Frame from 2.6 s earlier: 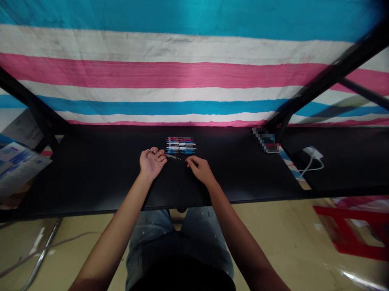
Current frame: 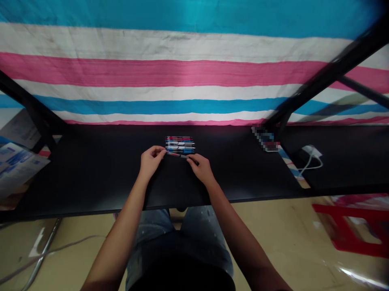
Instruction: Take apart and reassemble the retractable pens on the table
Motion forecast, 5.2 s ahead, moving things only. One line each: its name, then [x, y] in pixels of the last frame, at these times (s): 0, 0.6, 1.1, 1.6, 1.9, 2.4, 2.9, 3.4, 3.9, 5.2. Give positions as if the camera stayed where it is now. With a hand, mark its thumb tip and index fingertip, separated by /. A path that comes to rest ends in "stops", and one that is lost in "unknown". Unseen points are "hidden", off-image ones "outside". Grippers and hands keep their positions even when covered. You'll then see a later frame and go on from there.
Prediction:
right hand: [188, 159]/[185, 159] [190, 158]/[187, 155] [193, 156]/[193, 152] [194, 153]/[194, 150] [195, 153]/[194, 149] [194, 154]/[193, 150] [190, 157]/[189, 155] [191, 156]/[189, 154] [192, 156]/[190, 155] [191, 151]/[195, 143]

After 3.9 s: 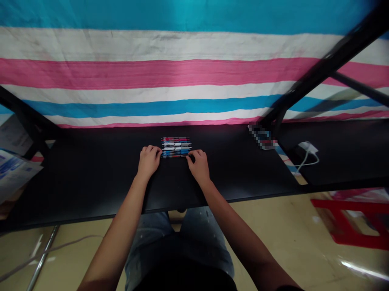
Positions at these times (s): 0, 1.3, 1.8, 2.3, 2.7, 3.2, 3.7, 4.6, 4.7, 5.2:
black pen with grey grip: [174, 157] [176, 155] [176, 155] [174, 153] [175, 154] [176, 171] [180, 197] [179, 197] [178, 199] [178, 204]
black retractable pen: [175, 137] [175, 137] [175, 136] [174, 136] [174, 135] [173, 149] [177, 169] stops
bunch of red, blue and white pens: [176, 147] [176, 147] [176, 146] [174, 145] [174, 146] [175, 160] [178, 183] stops
left hand: [161, 152]/[161, 152] [167, 151]/[165, 147] [159, 133]/[164, 133] [158, 130]/[164, 131] [156, 131]/[165, 132] [155, 148]/[164, 148] [156, 170]/[167, 169] [150, 172]/[162, 170] [150, 171]/[161, 170] [147, 172]/[157, 171]
right hand: [189, 156]/[187, 155] [188, 151]/[191, 143] [188, 132]/[186, 129] [188, 129]/[184, 128] [190, 129]/[184, 129] [193, 143]/[185, 142] [201, 167]/[191, 162] [207, 168]/[192, 162] [206, 168]/[193, 163] [207, 170]/[197, 166]

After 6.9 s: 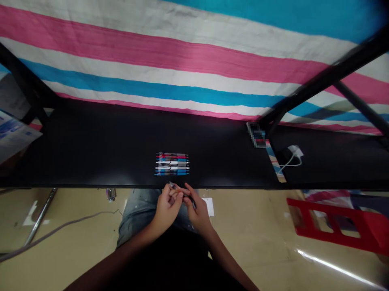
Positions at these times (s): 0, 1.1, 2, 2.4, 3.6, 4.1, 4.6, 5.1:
black pen with grey grip: [182, 194] [171, 177] [168, 174] [173, 175] stops
black retractable pen: [172, 154] [172, 154] [172, 154] [174, 152] [179, 129] [176, 126] stops
left hand: [182, 193]/[181, 193] [155, 175]/[155, 175] [151, 160]/[159, 157] [159, 152]/[167, 151] [178, 128]/[176, 129] [173, 127]/[175, 126] stops
right hand: [185, 199]/[183, 185] [185, 178]/[182, 172] [174, 175]/[175, 171] [184, 155]/[183, 149] [181, 121]/[182, 129] [180, 120]/[180, 126] [179, 122]/[180, 124] [178, 123]/[179, 124]

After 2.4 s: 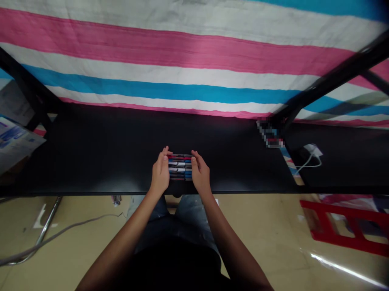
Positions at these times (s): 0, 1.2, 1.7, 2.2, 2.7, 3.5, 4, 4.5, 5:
black retractable pen: [181, 155] [185, 130] [181, 127] [182, 127] [181, 125] stops
left hand: [165, 155]/[174, 154] [184, 128]/[182, 130] [179, 127]/[180, 127] [180, 127]/[181, 126] [180, 126]/[183, 125] [178, 126]/[179, 125] stops
right hand: [192, 158]/[190, 152] [187, 121]/[189, 130] [186, 120]/[186, 126] [185, 122]/[186, 125] [184, 123]/[185, 124] [191, 120]/[192, 118] [201, 116]/[200, 118] unknown

